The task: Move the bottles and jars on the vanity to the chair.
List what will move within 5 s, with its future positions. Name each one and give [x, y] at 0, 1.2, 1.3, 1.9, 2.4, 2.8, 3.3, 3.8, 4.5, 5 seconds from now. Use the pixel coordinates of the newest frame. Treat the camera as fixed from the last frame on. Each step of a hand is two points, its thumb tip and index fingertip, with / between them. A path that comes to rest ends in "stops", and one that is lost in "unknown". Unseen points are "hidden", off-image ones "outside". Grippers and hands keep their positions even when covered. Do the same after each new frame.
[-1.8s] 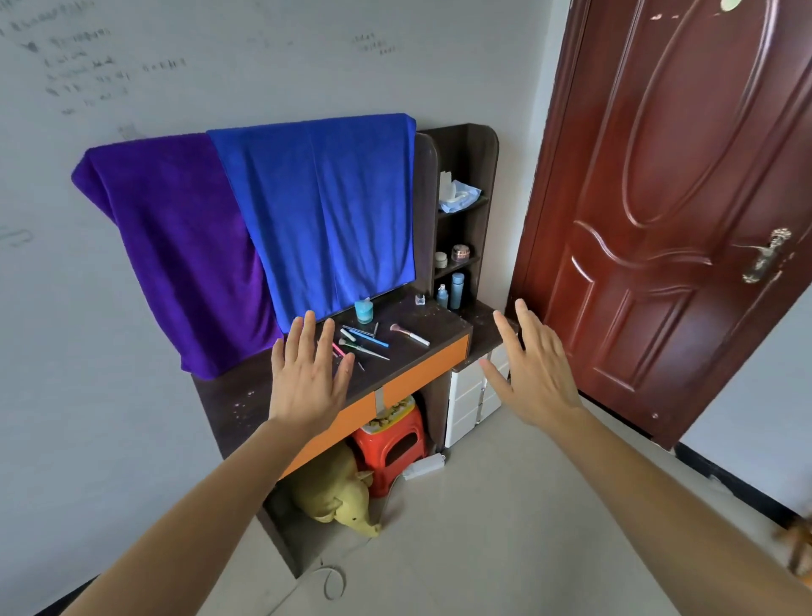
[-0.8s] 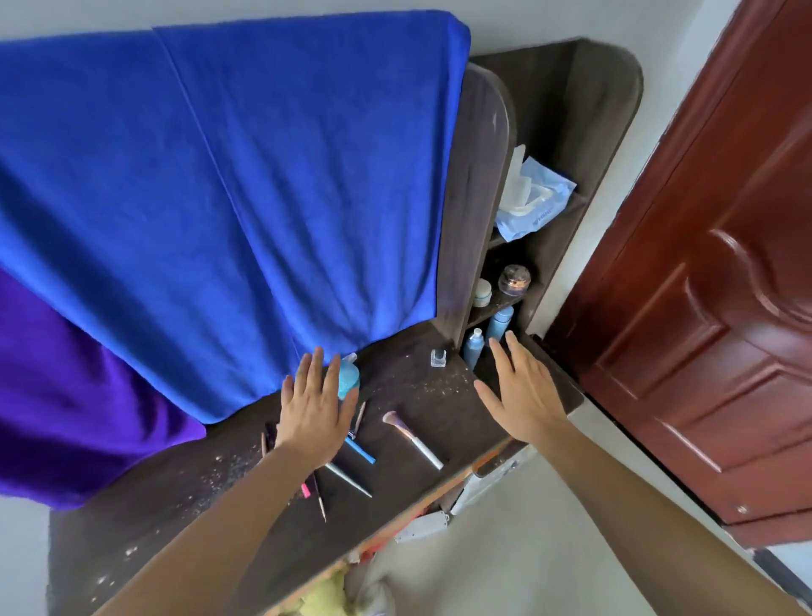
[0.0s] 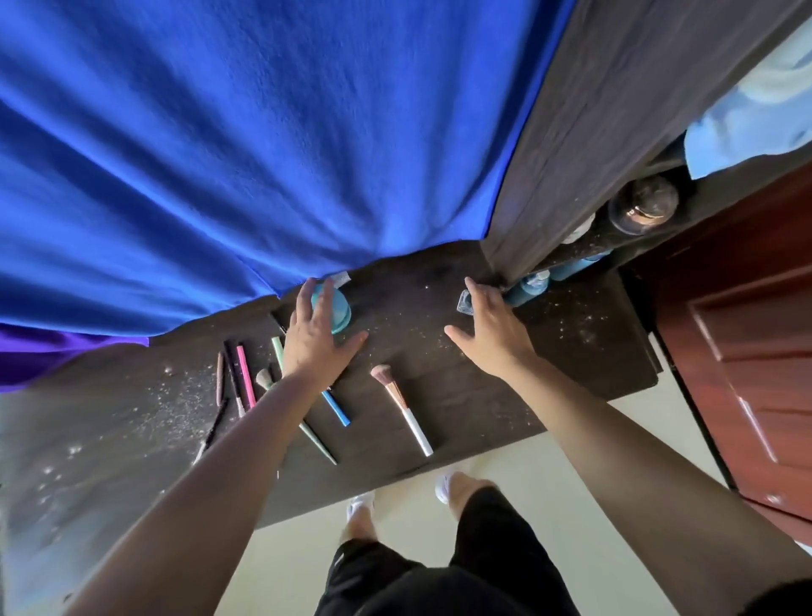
teal jar: [332, 310] [781, 576] outside hidden outside outside outside outside outside outside
small square glass bottle with black cap: [466, 302] outside outside outside outside outside outside outside outside outside
left hand: [363, 338]/[328, 285] outside outside unknown
right hand: [448, 328]/[471, 281] outside outside outside outside outside outside outside outside unknown

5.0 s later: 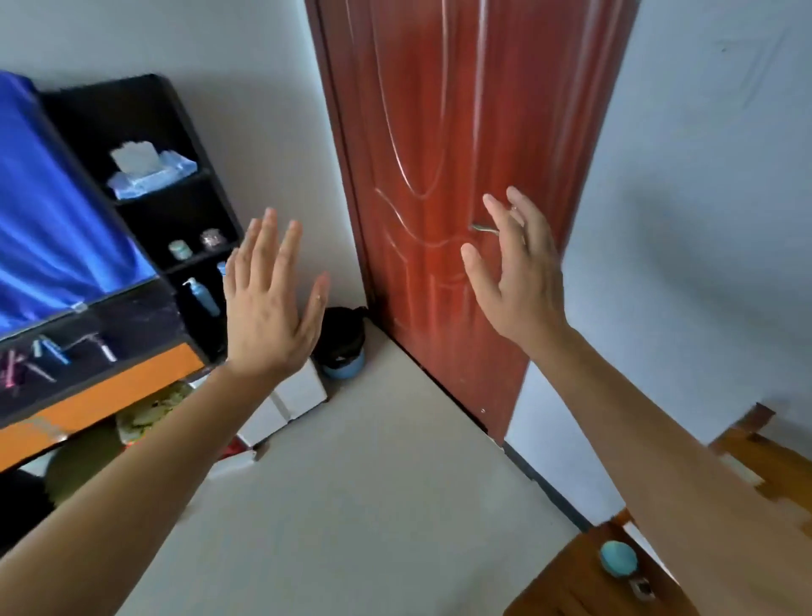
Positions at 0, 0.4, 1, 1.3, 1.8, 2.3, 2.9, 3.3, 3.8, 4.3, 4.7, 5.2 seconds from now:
small white jar: [180, 250] [180, 250] [180, 250] [180, 250] [180, 250] [184, 249] [173, 223] [252, 202] [414, 278] [633, 405] [792, 472] [706, 568]
jar with rose-gold lid: [213, 239] [213, 239] [213, 239] [213, 239] [213, 239] [214, 240] [215, 218] [300, 208] [464, 339] [726, 527] outside outside
left hand: [319, 274]/[290, 224] [62, 253]/[25, 220] [153, 212]/[126, 194] [168, 237]/[141, 224] [189, 247]/[166, 244] [196, 249]/[175, 247] [183, 225]/[167, 217] [258, 211]/[253, 195] [416, 297]/[427, 267] [632, 437]/[652, 390] [788, 511]/outside [721, 599]/[711, 548]
right hand: [473, 243]/[490, 200] [186, 226]/[188, 186] [210, 190]/[211, 168] [209, 212]/[212, 194] [209, 241]/[218, 225] [211, 249]/[217, 231] [209, 229]/[216, 208] [287, 218]/[313, 196] [440, 336]/[493, 333] [665, 498]/[784, 537] outside outside

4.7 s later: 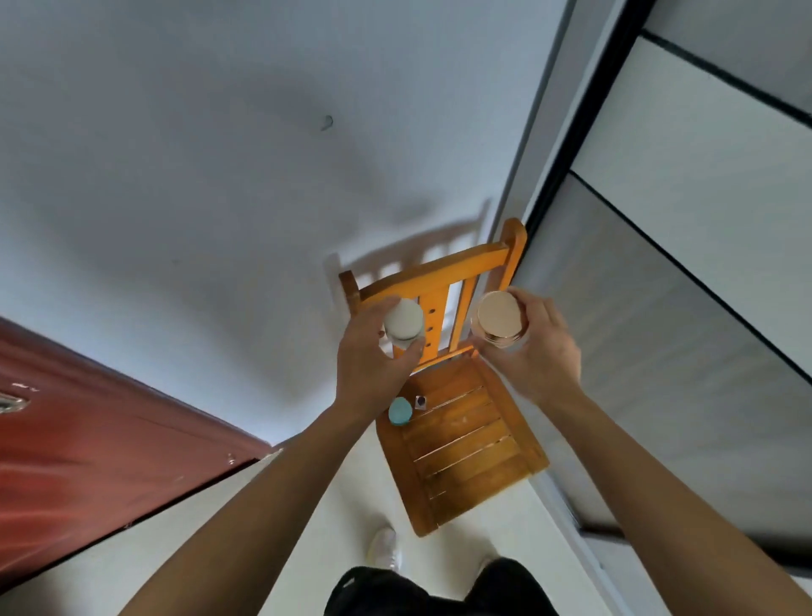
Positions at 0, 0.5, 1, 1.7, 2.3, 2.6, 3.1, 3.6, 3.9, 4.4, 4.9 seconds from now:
small white jar: [403, 320] [432, 387] [411, 443] stops
jar with rose-gold lid: [499, 318] [489, 359] [446, 421] [434, 424] stops
left hand: [427, 343]/[399, 299] [451, 389]/[421, 372] [425, 442]/[402, 432] [396, 420]/[377, 411] outside unknown
right hand: [470, 341]/[509, 291] [480, 379]/[488, 337] [441, 438]/[442, 404] [424, 411]/[429, 374] [158, 489]/[130, 389] outside unknown

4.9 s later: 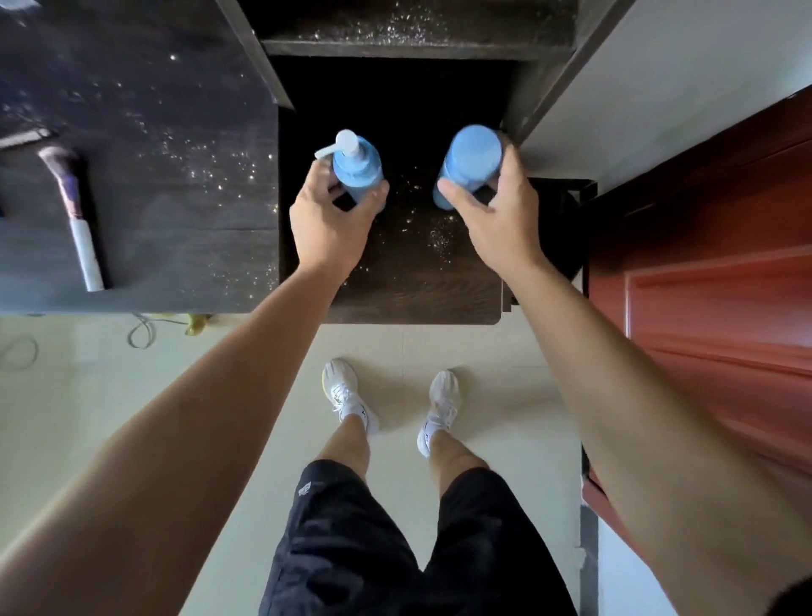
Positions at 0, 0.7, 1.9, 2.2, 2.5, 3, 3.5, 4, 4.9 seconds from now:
blue pump bottle: [357, 166] hidden hidden outside outside outside outside outside hidden
blue bottle with round cap: [468, 165] hidden hidden outside outside outside outside outside hidden

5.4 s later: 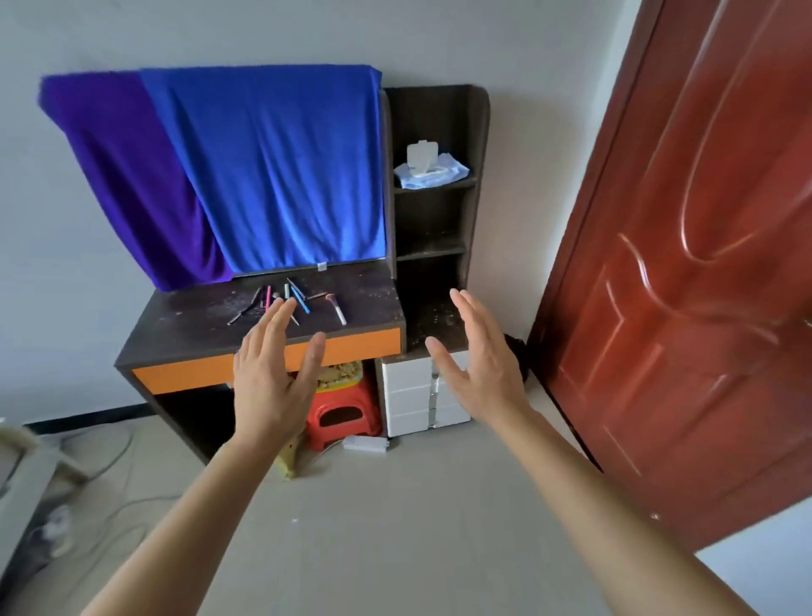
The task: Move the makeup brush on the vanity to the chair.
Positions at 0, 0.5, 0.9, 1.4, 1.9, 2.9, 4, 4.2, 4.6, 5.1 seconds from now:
pink pencil and thin black brush: [268, 297] [268, 297] [268, 297] [268, 297] [268, 297] [262, 280] [396, 282] [475, 383] outside outside
blue pencil and green makeup brush: [298, 301] [298, 301] [298, 301] [298, 301] [298, 301] [295, 290] [429, 323] [506, 462] outside outside
left hand: [317, 338]/[293, 301] [290, 259]/[269, 244] [266, 265]/[247, 253] [254, 293]/[244, 287] [260, 305]/[245, 305] [258, 296]/[260, 293] [393, 311]/[398, 302] [459, 411]/[470, 404] outside outside
right hand: [434, 337]/[457, 288] [355, 265]/[367, 240] [319, 260]/[327, 247] [302, 292]/[316, 283] [286, 309]/[310, 298] [298, 298]/[303, 301] [411, 351]/[412, 357] [477, 487]/[476, 498] outside outside

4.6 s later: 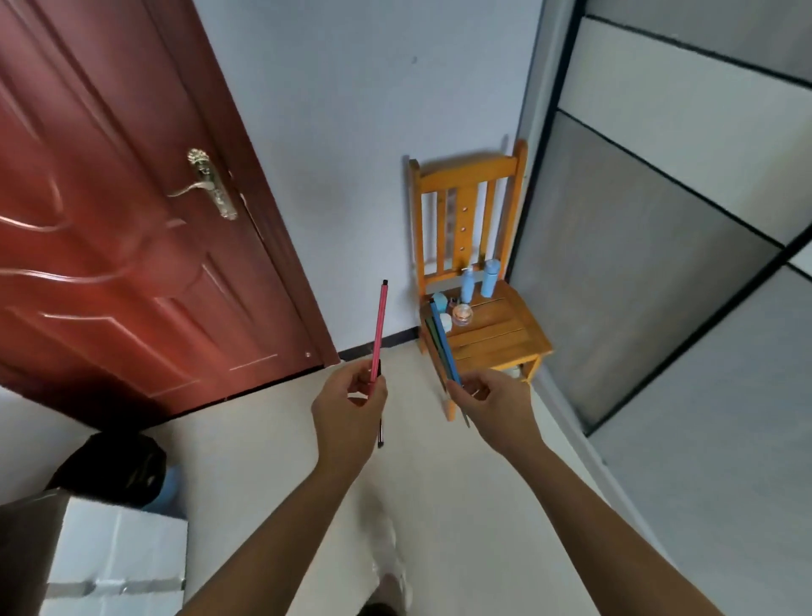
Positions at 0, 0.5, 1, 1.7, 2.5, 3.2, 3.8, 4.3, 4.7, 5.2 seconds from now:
pink pencil and thin black brush: [378, 340] [476, 198] [493, 237] [481, 301] [504, 238] hidden hidden hidden hidden hidden
blue pencil and green makeup brush: [444, 345] [516, 212] [512, 255] [489, 298] [519, 230] hidden hidden hidden hidden hidden
left hand: [381, 381]/[379, 362] [475, 232]/[474, 221] [495, 258]/[494, 259] [485, 315]/[477, 316] [454, 196]/[432, 183] [148, 472]/[31, 514] outside unknown
right hand: [448, 385]/[454, 387] [515, 241]/[519, 241] [519, 267]/[523, 272] [493, 309]/[497, 312] [487, 192]/[487, 180] [202, 338]/[154, 299] outside outside outside outside

